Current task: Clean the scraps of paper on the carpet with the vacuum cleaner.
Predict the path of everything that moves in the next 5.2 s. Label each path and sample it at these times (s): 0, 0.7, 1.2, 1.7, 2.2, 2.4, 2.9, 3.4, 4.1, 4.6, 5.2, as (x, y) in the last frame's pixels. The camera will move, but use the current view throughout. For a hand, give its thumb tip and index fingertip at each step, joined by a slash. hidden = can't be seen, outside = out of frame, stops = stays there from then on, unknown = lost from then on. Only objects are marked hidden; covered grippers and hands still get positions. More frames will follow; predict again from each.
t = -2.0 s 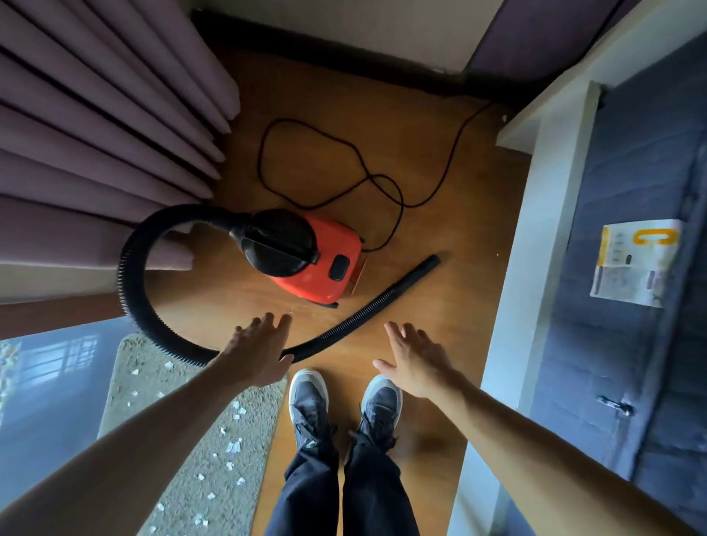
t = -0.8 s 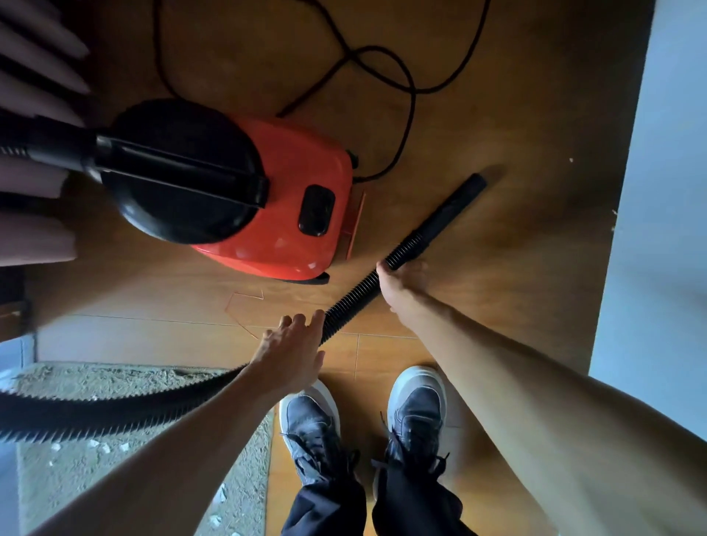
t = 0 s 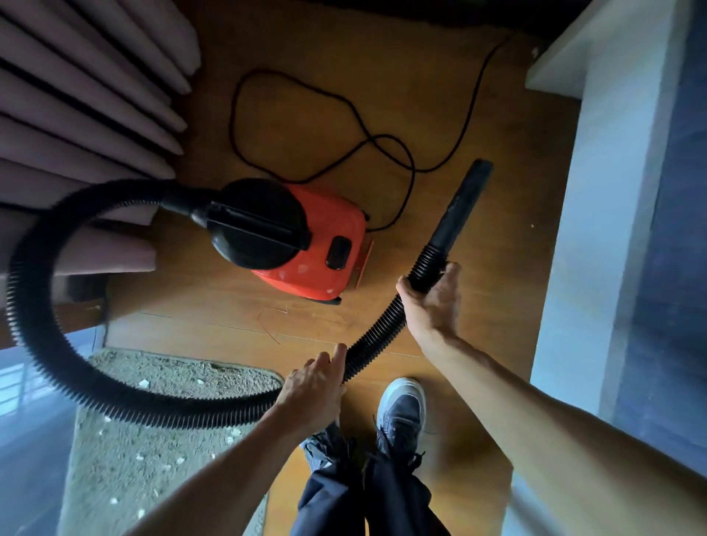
black ribbed vacuum hose with nozzle: (379, 335) (238, 349) outside outside outside outside outside outside outside (145, 482) (178, 447)
left hand: (346, 377)/(343, 337) (280, 395)/(248, 344) (145, 446)/(107, 427) (87, 461)/outside (108, 475)/(31, 482) (94, 512)/outside outside outside (200, 497)/(154, 488) (215, 435)/(170, 429) (239, 410)/(196, 405)
right hand: (402, 278)/(429, 270) (219, 257)/(276, 196) outside outside outside outside outside/(19, 525) outside/(60, 532) (153, 467)/(150, 449) (300, 295)/(335, 264) (281, 269)/(341, 249)

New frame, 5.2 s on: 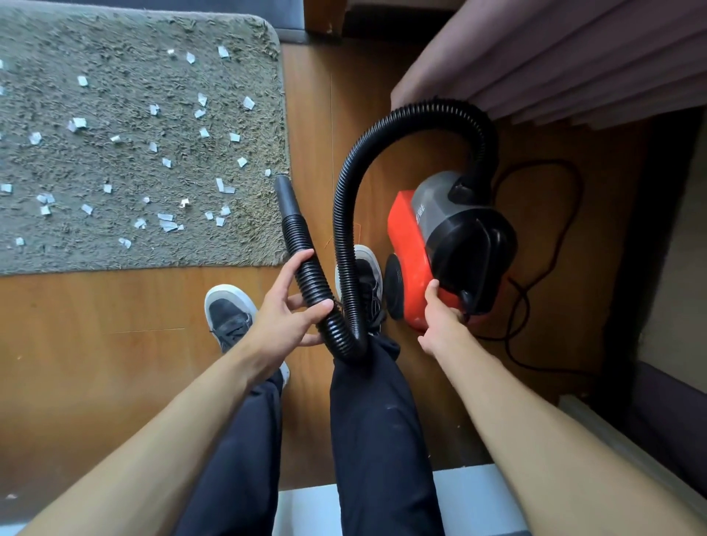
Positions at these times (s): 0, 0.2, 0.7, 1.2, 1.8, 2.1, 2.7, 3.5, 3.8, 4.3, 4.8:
black ribbed vacuum hose with nozzle: (312, 279) (306, 281) (291, 282) (263, 303) (236, 310) (219, 311) (201, 309) (193, 294) (185, 296) (210, 286) (219, 274)
left hand: (333, 303)/(319, 248) (329, 308)/(316, 252) (312, 319)/(296, 258) (279, 328)/(259, 283) (245, 330)/(222, 291) (223, 335)/(205, 298) (208, 331)/(188, 295) (201, 312)/(177, 275) (191, 314)/(167, 278) (213, 306)/(197, 266) (225, 293)/(209, 251)
right hand: (439, 276)/(454, 316) (412, 275)/(436, 305) (269, 242)/(262, 208) (235, 276)/(228, 234) (214, 292)/(210, 252) (201, 291)/(198, 255) (182, 289)/(182, 252) (175, 270)/(168, 237) (164, 273)/(155, 240) (194, 260)/(192, 226) (202, 246)/(199, 211)

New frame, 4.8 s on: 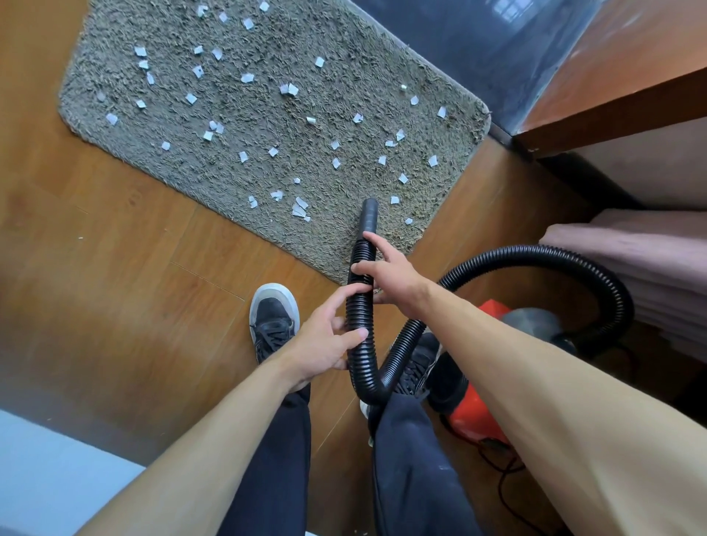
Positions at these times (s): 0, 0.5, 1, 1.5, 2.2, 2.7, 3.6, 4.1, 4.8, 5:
black ribbed vacuum hose with nozzle: (360, 304) (393, 319) (389, 308) (351, 286) (346, 273) (348, 262) (373, 257) (362, 236) (383, 220) (393, 234)
left hand: (369, 330)/(376, 286) (403, 346)/(416, 305) (401, 334)/(412, 293) (357, 310)/(371, 264) (353, 302)/(365, 253) (357, 288)/(366, 237) (380, 279)/(399, 234) (368, 256)/(382, 209) (389, 241)/(409, 194) (400, 254)/(421, 210)
right hand: (355, 268)/(361, 232) (391, 286)/(399, 253) (386, 273)/(394, 238) (355, 245)/(369, 216) (345, 237)/(352, 209) (346, 225)/(355, 194) (380, 221)/(392, 195) (365, 195)/(373, 164) (392, 181)/(402, 155) (404, 195)/(416, 169)

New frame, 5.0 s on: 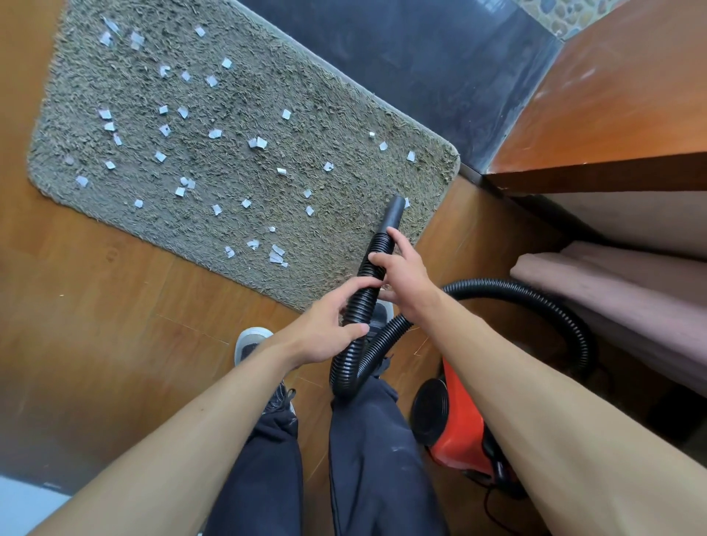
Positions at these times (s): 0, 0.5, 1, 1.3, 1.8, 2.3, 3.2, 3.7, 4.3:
black ribbed vacuum hose with nozzle: (361, 300) (373, 288) (375, 265) (368, 260) (354, 248) (383, 262) (377, 265) (306, 276) (280, 294)
left hand: (366, 325)/(386, 282) (379, 315)/(399, 270) (383, 284)/(397, 241) (376, 276)/(388, 234) (361, 264)/(367, 222) (393, 276)/(404, 236) (390, 284)/(399, 240) (309, 300)/(314, 253) (280, 319)/(287, 271)
right hand: (372, 258)/(384, 227) (385, 246)/(399, 215) (385, 220)/(398, 189) (375, 215)/(386, 182) (353, 202)/(363, 168) (389, 218)/(398, 187) (378, 223)/(388, 193) (307, 234)/(319, 201) (283, 253)/(298, 220)

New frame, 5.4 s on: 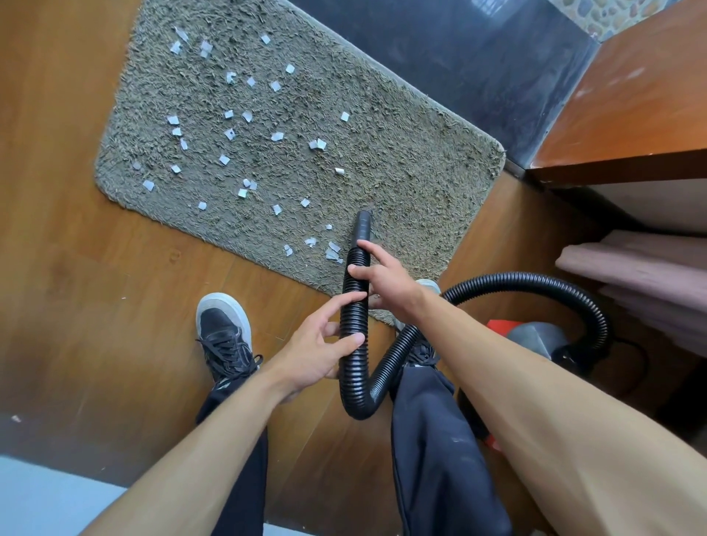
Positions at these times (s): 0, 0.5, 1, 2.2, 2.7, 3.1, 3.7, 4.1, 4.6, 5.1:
black ribbed vacuum hose with nozzle: (355, 313) (341, 327) (301, 333) (281, 360) (309, 363) (299, 350) (281, 319) (271, 313) (250, 319) (295, 309)
left hand: (364, 335)/(369, 293) (348, 350)/(353, 308) (307, 362)/(305, 314) (285, 390)/(284, 341) (312, 392)/(319, 345) (302, 376)/(308, 328) (286, 344)/(285, 296) (274, 339)/(273, 291) (254, 342)/(248, 296) (297, 332)/(299, 285)
right hand: (350, 270)/(354, 241) (337, 283)/(341, 255) (297, 292)/(303, 263) (278, 318)/(286, 286) (311, 323)/(322, 293) (301, 306)/(312, 276) (280, 276)/(289, 244) (267, 271)/(277, 238) (241, 277)/(245, 243) (295, 265)/(301, 234)

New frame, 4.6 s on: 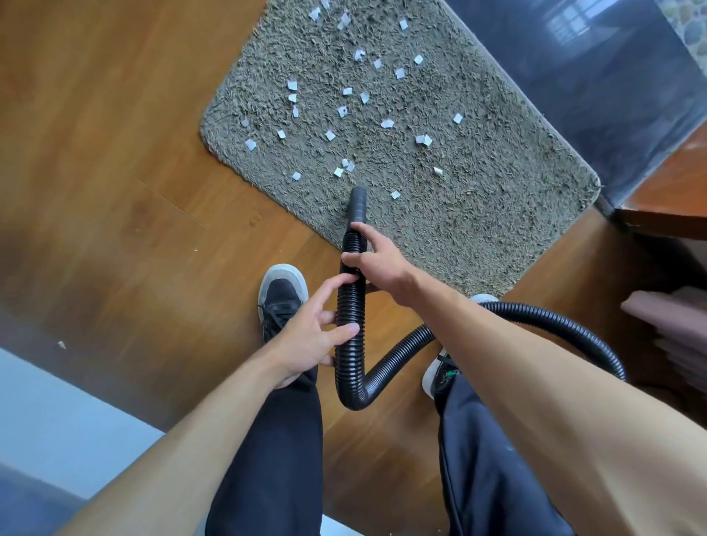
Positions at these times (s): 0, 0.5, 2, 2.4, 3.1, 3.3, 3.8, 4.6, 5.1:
black ribbed vacuum hose with nozzle: (351, 300) (394, 299) (424, 235) (438, 224) (426, 227) (411, 235) (389, 236) (352, 279) (352, 276)
left hand: (360, 324)/(362, 277) (402, 323)/(412, 277) (432, 258)/(445, 212) (448, 247)/(461, 203) (439, 249)/(448, 201) (425, 256)/(430, 208) (402, 256)/(399, 207) (362, 302)/(355, 253) (362, 297)/(356, 248)
right hand: (346, 256)/(349, 223) (398, 256)/(404, 225) (433, 194)/(440, 162) (447, 183)/(455, 153) (429, 185)/(437, 153) (411, 191)/(415, 156) (385, 192)/(389, 158) (340, 237)/(343, 203) (342, 234)/(345, 199)

